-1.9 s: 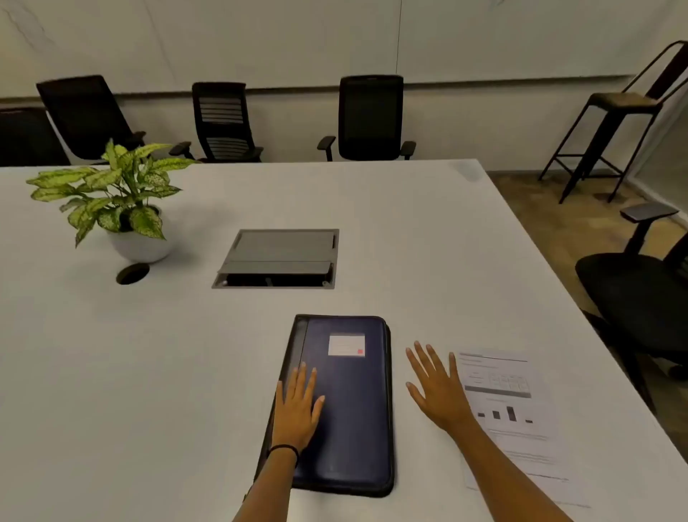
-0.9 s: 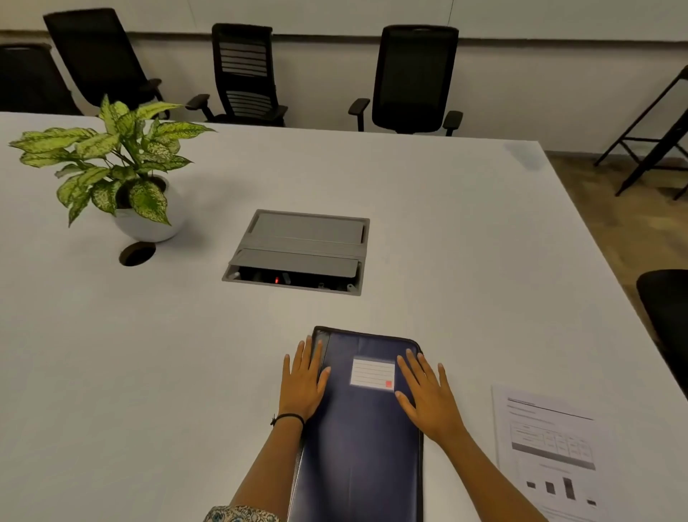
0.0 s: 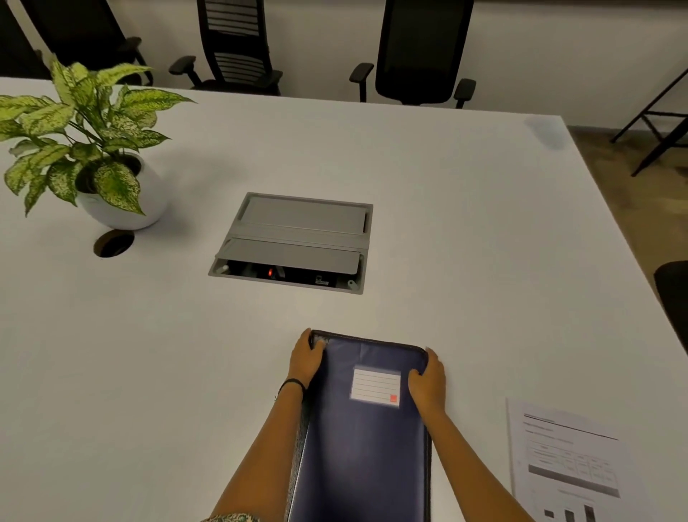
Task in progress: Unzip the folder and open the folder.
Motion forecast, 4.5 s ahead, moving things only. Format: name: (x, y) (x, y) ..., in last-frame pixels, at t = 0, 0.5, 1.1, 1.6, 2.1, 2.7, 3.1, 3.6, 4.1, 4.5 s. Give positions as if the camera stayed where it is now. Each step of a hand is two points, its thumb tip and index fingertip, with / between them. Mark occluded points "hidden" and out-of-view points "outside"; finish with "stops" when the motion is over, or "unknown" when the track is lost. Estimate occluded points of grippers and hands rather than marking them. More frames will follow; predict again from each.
left hand: (323, 340)/(309, 328) (318, 355)/(314, 344) (329, 362)/(311, 337) (329, 364)/(312, 339) (330, 363)/(312, 338) (330, 364)/(314, 340) (330, 365)/(315, 341) (329, 364)/(314, 340) (336, 361)/(323, 337) (359, 347)/(354, 336)
right hand: (416, 372)/(428, 348) (425, 369)/(427, 352) (392, 343)/(382, 339) (339, 327)/(325, 331) (332, 331)/(322, 332) (327, 332)/(320, 334) (336, 328)/(333, 333) (347, 327)/(348, 335) (373, 336)/(374, 338) (366, 342)/(364, 340)

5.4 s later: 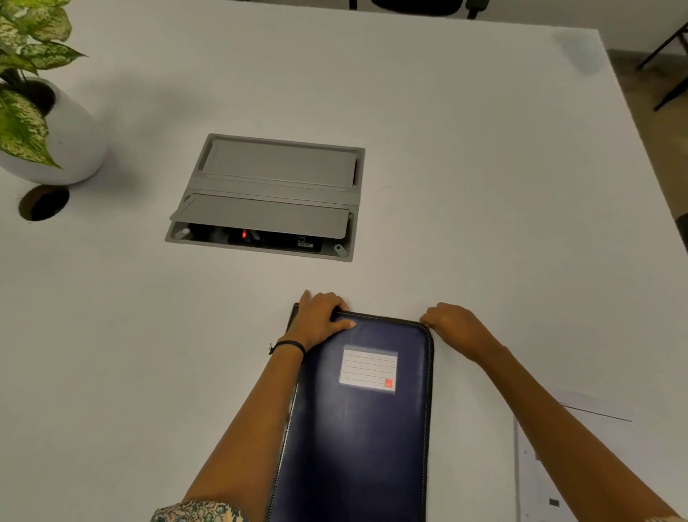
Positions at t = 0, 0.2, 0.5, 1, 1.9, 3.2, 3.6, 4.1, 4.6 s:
navy blue zip folder: (353, 420) (349, 416) (345, 413) (350, 415) (351, 416) (352, 436) (351, 440) (350, 442) (354, 448)
left hand: (354, 319)/(345, 312) (397, 326)/(386, 318) (414, 323)/(404, 321) (424, 327)/(414, 326) (431, 332)/(417, 330) (433, 404)/(430, 392) (436, 412)/(434, 401) (427, 473)/(432, 449) (421, 508)/(433, 477)
right hand: (429, 323)/(420, 324) (427, 318)/(417, 318) (432, 317)/(423, 321) (453, 337)/(440, 337) (457, 355)/(447, 361) (454, 439)/(441, 432) outside (438, 515)/(444, 483) outside

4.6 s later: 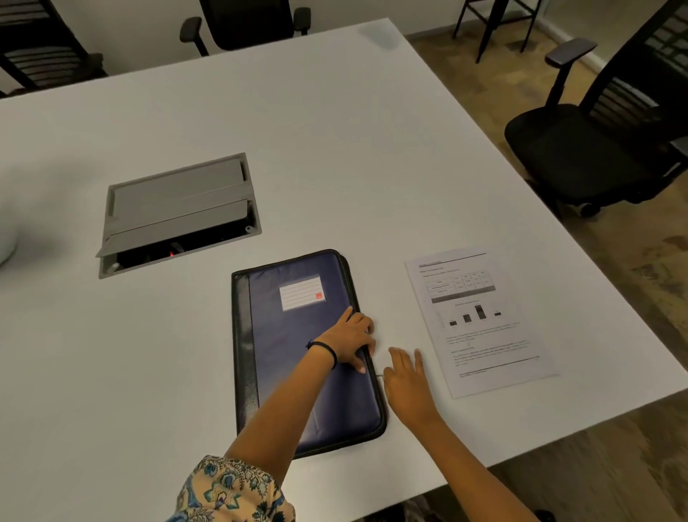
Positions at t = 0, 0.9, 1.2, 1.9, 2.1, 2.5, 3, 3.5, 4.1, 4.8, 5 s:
navy blue zip folder: (303, 350) (304, 344) (306, 344) (305, 343) (303, 341) (304, 344) (308, 342) (308, 341) (301, 337) (291, 358) (288, 366)
left hand: (364, 366)/(369, 346) (362, 359)/(370, 344) (363, 358)/(372, 345) (362, 359)/(372, 344) (363, 358)/(371, 344) (366, 367)/(374, 349) (386, 386)/(395, 375) (386, 378)/(396, 373) (378, 377)/(391, 372) (374, 335)/(359, 338) (310, 325)/(313, 316)
right hand: (393, 414)/(397, 398) (386, 362)/(382, 354) (391, 360)/(386, 360) (405, 377)/(396, 381) (426, 443)/(410, 436) (424, 464)/(412, 447) (411, 419)/(403, 419) (334, 454)/(329, 455) (342, 444)/(348, 454) (371, 390)/(360, 368) (360, 379)/(364, 349)

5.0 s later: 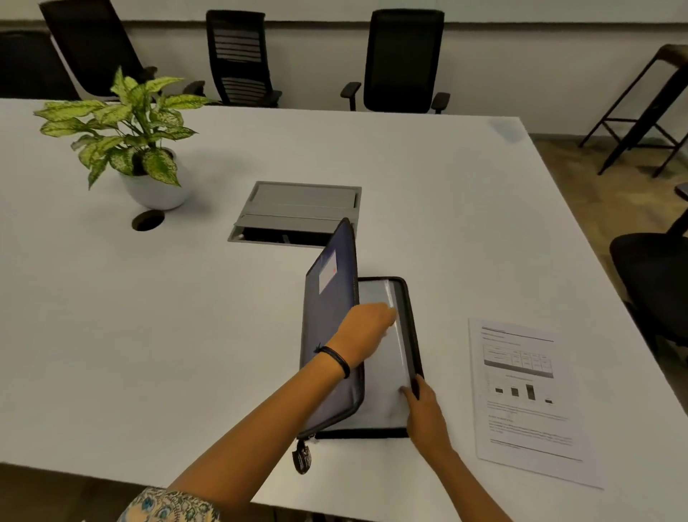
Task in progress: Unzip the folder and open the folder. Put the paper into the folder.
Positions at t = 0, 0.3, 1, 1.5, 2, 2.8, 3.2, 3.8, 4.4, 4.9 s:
navy blue zip folder: (346, 353) (345, 359) (308, 358) (319, 363) stops
left hand: (381, 323)/(385, 318) (326, 311)/(341, 270) (232, 312)/(228, 273) (218, 334)/(213, 301) (241, 348)/(221, 325) (269, 344)/(246, 319) (354, 331)/(347, 301) (478, 375)/(459, 357) (485, 386)/(485, 382) (495, 381)/(500, 372)
right hand: (397, 396)/(409, 374) (421, 398)/(417, 378) (424, 405)/(422, 396) (437, 418)/(440, 414) (438, 414)/(443, 414) (443, 416)/(445, 412) (491, 401)/(488, 395) (550, 432)/(557, 406) stops

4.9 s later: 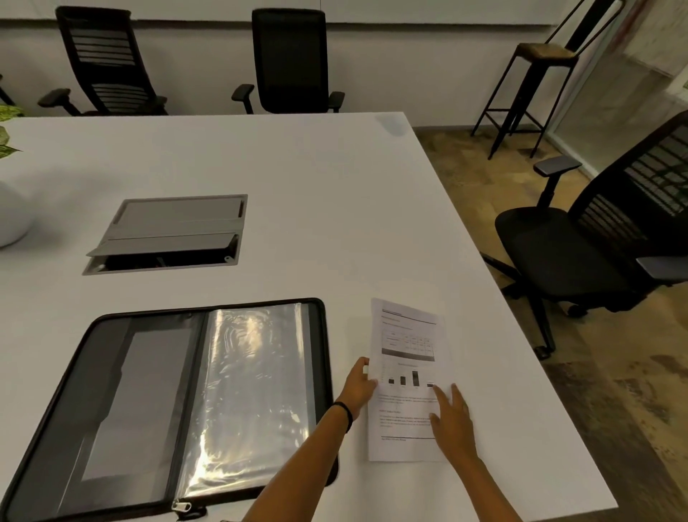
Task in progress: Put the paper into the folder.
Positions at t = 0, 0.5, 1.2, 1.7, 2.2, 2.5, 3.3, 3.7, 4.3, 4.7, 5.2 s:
printed paper with bar chart: (411, 380) (418, 358) (427, 369) (416, 336) (399, 342) (337, 332) (304, 364) (318, 350) (318, 263) (294, 231) (261, 228)
left hand: (374, 379)/(378, 368) (371, 356)/(378, 345) (363, 347)/(367, 332) (363, 335)/(374, 331) (343, 333)/(355, 325) (280, 319)/(294, 310) (223, 341)/(226, 316) (233, 340)/(231, 303) (230, 333)/(230, 309) (238, 329)/(238, 306) (234, 312)/(237, 314)
right hand: (432, 413)/(437, 385) (447, 386)/(466, 366) (455, 362)/(444, 354) (430, 374)/(438, 367) (418, 365)/(430, 358) (360, 342)/(367, 333) (322, 361)/(329, 349) (335, 348)/(343, 338) (321, 275)/(334, 269) (297, 250)/(309, 245) (266, 249)/(276, 245)

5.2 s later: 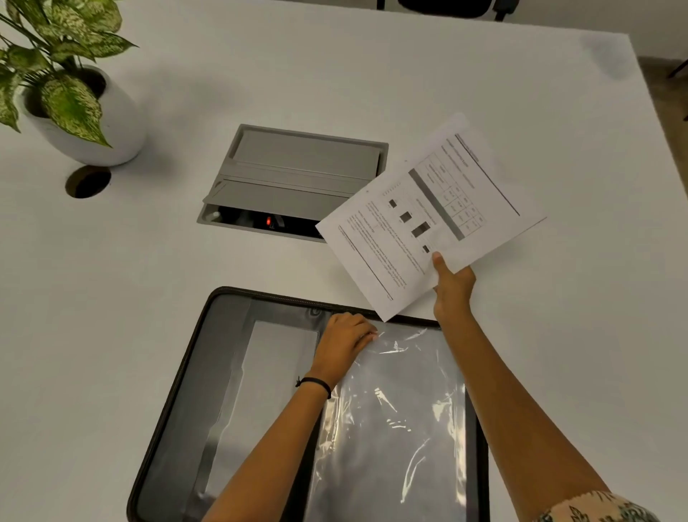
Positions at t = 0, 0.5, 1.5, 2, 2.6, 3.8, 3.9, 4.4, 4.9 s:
printed paper with bar chart: (425, 219) (399, 250) (416, 257) (402, 277) (404, 305) (396, 361) (393, 372) (389, 393) (391, 411)
left hand: (373, 330)/(375, 331) (371, 322)/(370, 321) (353, 319)/(344, 320) (353, 317)/(344, 317) (349, 290)/(346, 283) (353, 298)/(351, 287) (353, 294)/(350, 283) (353, 301)/(356, 274) (366, 309)/(366, 303)
right hand: (431, 255)/(442, 248) (422, 269)/(430, 259) (441, 266)/(443, 254) (430, 280)/(429, 267) (432, 311)/(429, 295) (449, 305)/(446, 302) (443, 315)/(438, 310) (445, 323)/(439, 313) (433, 320)/(423, 314)

